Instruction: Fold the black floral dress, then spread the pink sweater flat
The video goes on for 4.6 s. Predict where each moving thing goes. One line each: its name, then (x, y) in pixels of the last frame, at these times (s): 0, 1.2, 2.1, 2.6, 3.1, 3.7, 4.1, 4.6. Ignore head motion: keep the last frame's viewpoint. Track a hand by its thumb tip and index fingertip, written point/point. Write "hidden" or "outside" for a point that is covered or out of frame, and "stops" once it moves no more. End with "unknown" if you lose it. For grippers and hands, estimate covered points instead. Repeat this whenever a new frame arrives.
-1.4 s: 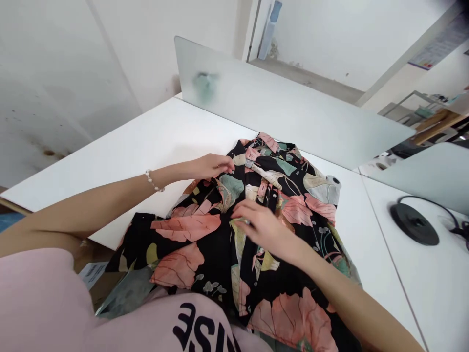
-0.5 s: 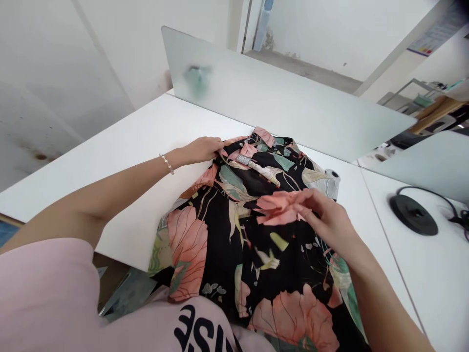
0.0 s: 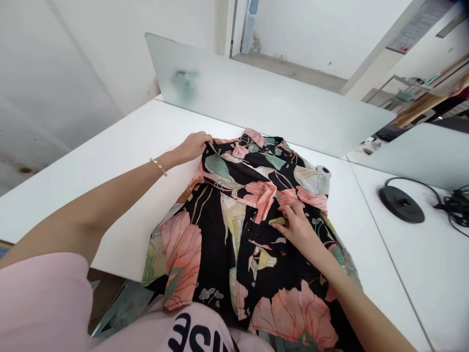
black floral dress: (249, 240) (253, 236) (246, 234) (245, 232) (254, 241) (263, 240) stops
left hand: (203, 146)/(212, 146) (220, 148)/(217, 137) (244, 155)/(236, 151) (248, 142)/(242, 138) unknown
right hand: (273, 222)/(276, 215) (341, 186)/(343, 185) (295, 170)/(302, 170) (302, 158)/(303, 155) (322, 228)/(306, 211) (313, 247)/(304, 246) (320, 272)/(313, 259) (300, 267)/(296, 267)

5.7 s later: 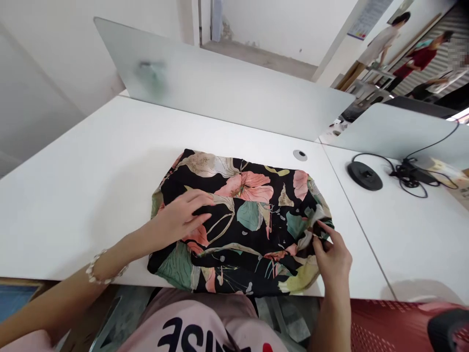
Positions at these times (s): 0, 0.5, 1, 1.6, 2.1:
black floral dress: (240, 223) (224, 226) (221, 229) (210, 220) (207, 226)
left hand: (209, 215)/(214, 207) (287, 178)/(282, 175) (292, 187)/(304, 188) (199, 154)/(198, 148) (202, 190)/(194, 162)
right hand: (314, 234)/(317, 221) (269, 235)/(258, 218) (268, 236)/(260, 223) (166, 299)/(146, 268) (232, 242)/(224, 228)

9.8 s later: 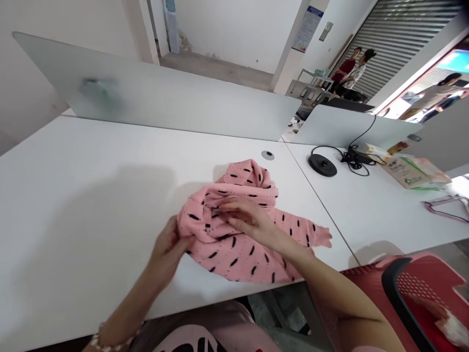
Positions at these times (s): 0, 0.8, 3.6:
pink sweater with black dashes: (242, 225) (209, 223) (222, 228)
left hand: (194, 231)/(192, 218) (212, 213)/(220, 197) (219, 176)/(217, 165)
right hand: (228, 223)/(218, 211) (258, 212)/(259, 212) (242, 181)/(240, 175)

